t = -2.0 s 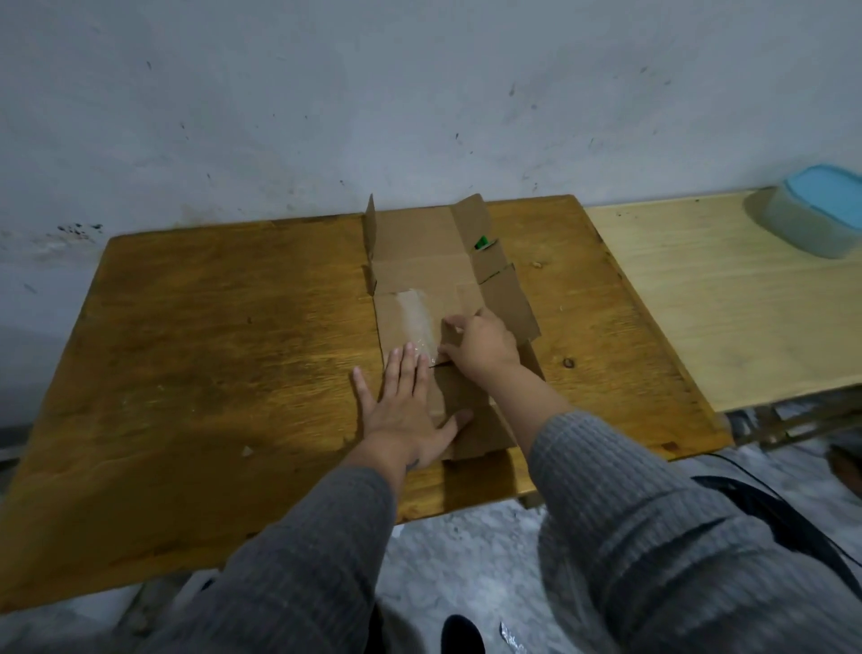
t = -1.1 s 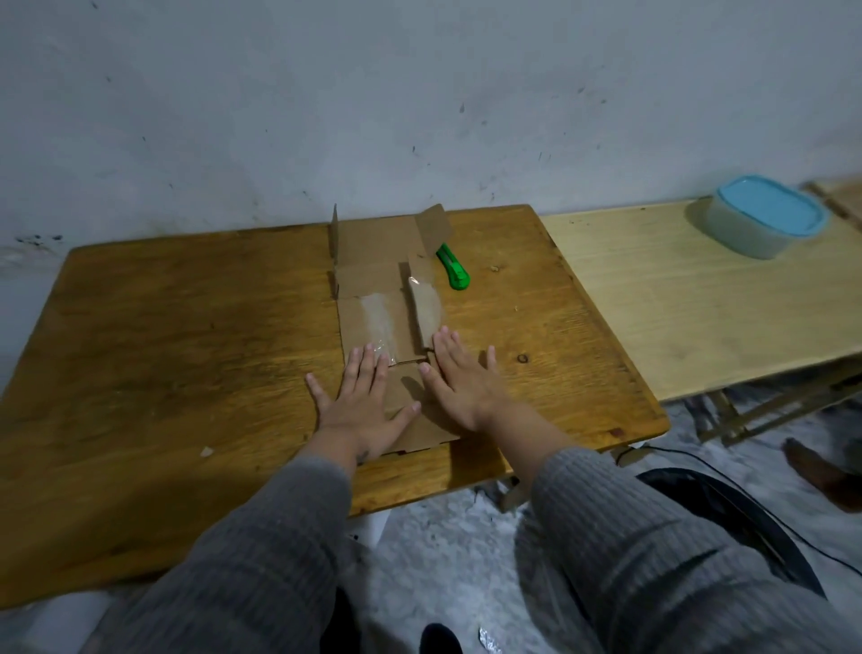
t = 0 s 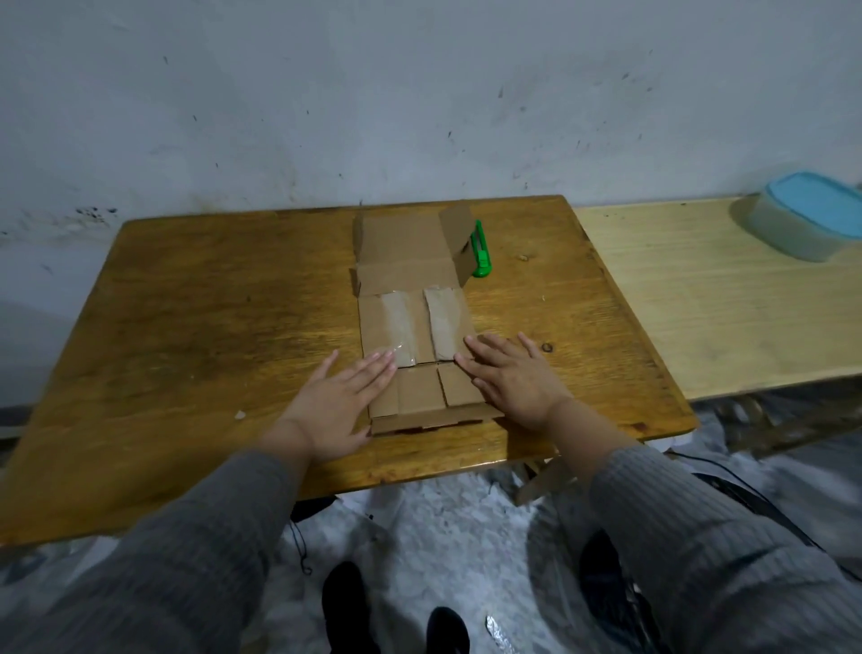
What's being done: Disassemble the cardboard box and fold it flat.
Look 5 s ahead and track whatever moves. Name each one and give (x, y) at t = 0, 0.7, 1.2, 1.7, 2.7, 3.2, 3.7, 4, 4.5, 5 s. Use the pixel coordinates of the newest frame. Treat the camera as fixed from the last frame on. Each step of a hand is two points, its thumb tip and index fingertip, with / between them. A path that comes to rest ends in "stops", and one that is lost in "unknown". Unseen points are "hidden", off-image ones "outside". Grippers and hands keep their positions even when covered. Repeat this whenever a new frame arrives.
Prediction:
brown cardboard box: (418, 321) (391, 311) (367, 312) (363, 329) (360, 338) (353, 341) (343, 343) (339, 345) stops
left hand: (384, 423)/(396, 357) (483, 393)/(455, 341) (461, 338)/(431, 251) (477, 347)/(448, 274) (476, 344)/(459, 295) (457, 348)/(443, 296) (419, 348)/(397, 302) (415, 349)/(396, 309) (411, 342)/(394, 305) (409, 345)/(410, 312)
right hand: (476, 376)/(455, 350) (507, 340)/(516, 317) (508, 320)/(516, 283) (502, 313)/(500, 295) (501, 303)/(495, 294) (462, 336)/(475, 306) (465, 328)/(469, 284) (459, 293)/(450, 294) (411, 331)/(456, 312) (422, 335)/(455, 327)

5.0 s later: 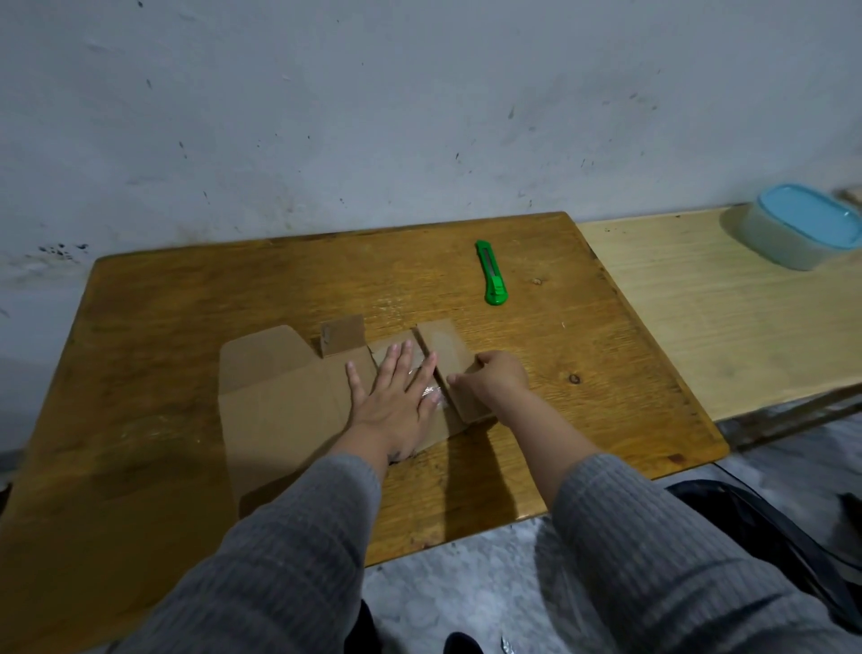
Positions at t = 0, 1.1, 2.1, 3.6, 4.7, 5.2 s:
brown cardboard box: (356, 398) (361, 379) (358, 354) (341, 367) (393, 386) (410, 392)
left hand: (436, 388)/(433, 350) (396, 440)/(342, 313) (400, 398)/(377, 338) (325, 419)/(232, 319) (420, 415)/(332, 378) (437, 424)/(348, 381)
right hand: (448, 374)/(478, 361) (437, 356)/(454, 302) (420, 324)/(415, 252) (412, 320)/(386, 247) (462, 342)/(450, 273) (472, 349)/(469, 296)

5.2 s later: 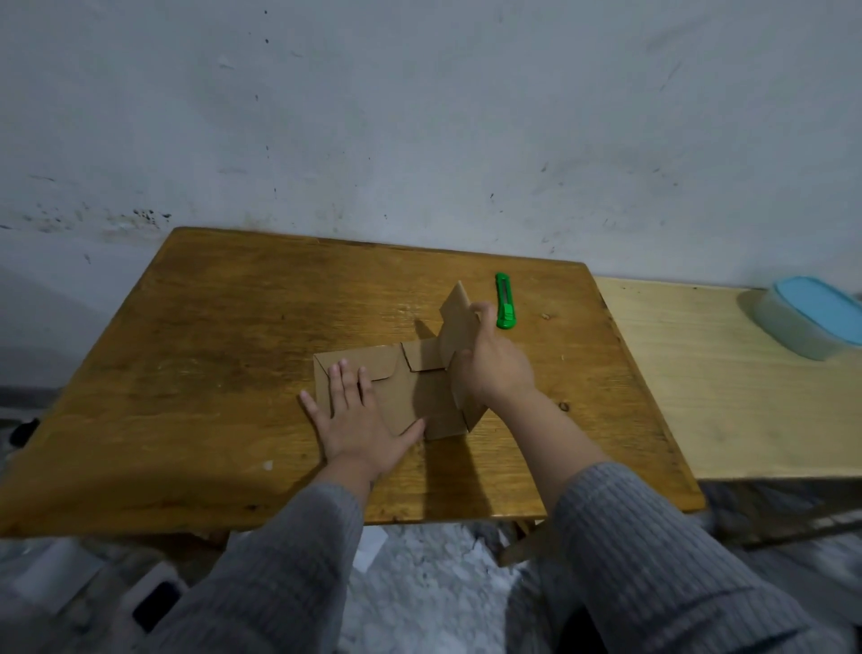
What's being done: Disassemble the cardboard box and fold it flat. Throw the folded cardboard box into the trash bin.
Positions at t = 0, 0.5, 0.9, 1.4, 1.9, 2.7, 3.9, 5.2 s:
brown cardboard box: (409, 379) (406, 355) (400, 335) (386, 335) (373, 338) (378, 343) (404, 493) (620, 392)
left hand: (427, 414)/(358, 362) (421, 391)/(358, 340) (417, 370)/(359, 322) (412, 373)/(360, 321) (347, 364)/(343, 326) (356, 346)/(359, 315) (354, 532)/(360, 472) (605, 353)/(587, 287)
right hand: (471, 351)/(476, 304) (466, 348)/(478, 288) (458, 327)/(463, 287) (432, 335)/(427, 283) (358, 365)/(371, 318) (355, 391)/(375, 334) (423, 564)/(395, 499) (719, 376)/(727, 340)

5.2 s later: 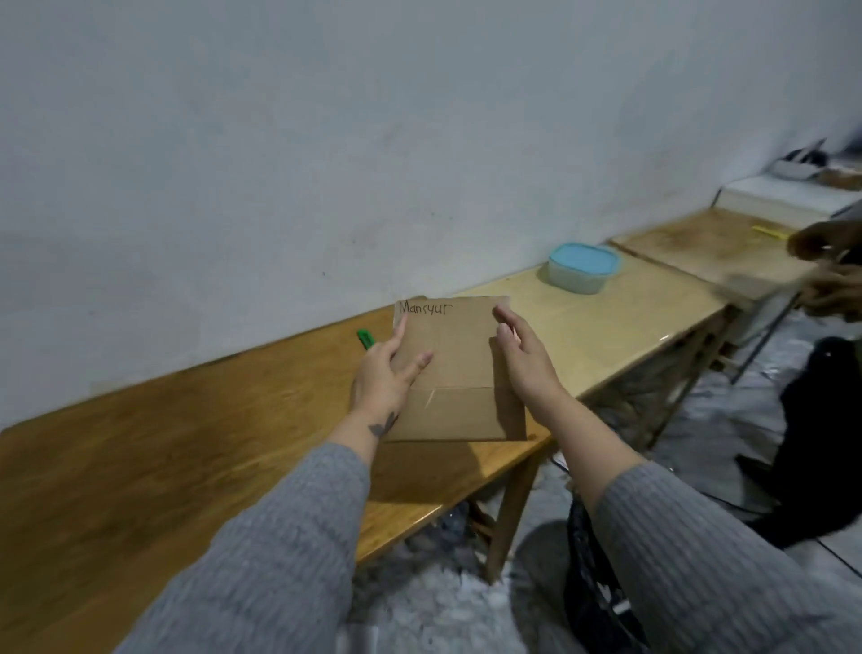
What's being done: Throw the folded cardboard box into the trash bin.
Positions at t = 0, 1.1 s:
brown cardboard box: (455, 368) (678, 541)
left hand: (432, 347)/(404, 311) (664, 554)/(630, 504)
right hand: (497, 328)/(495, 305) (714, 559)/(710, 532)

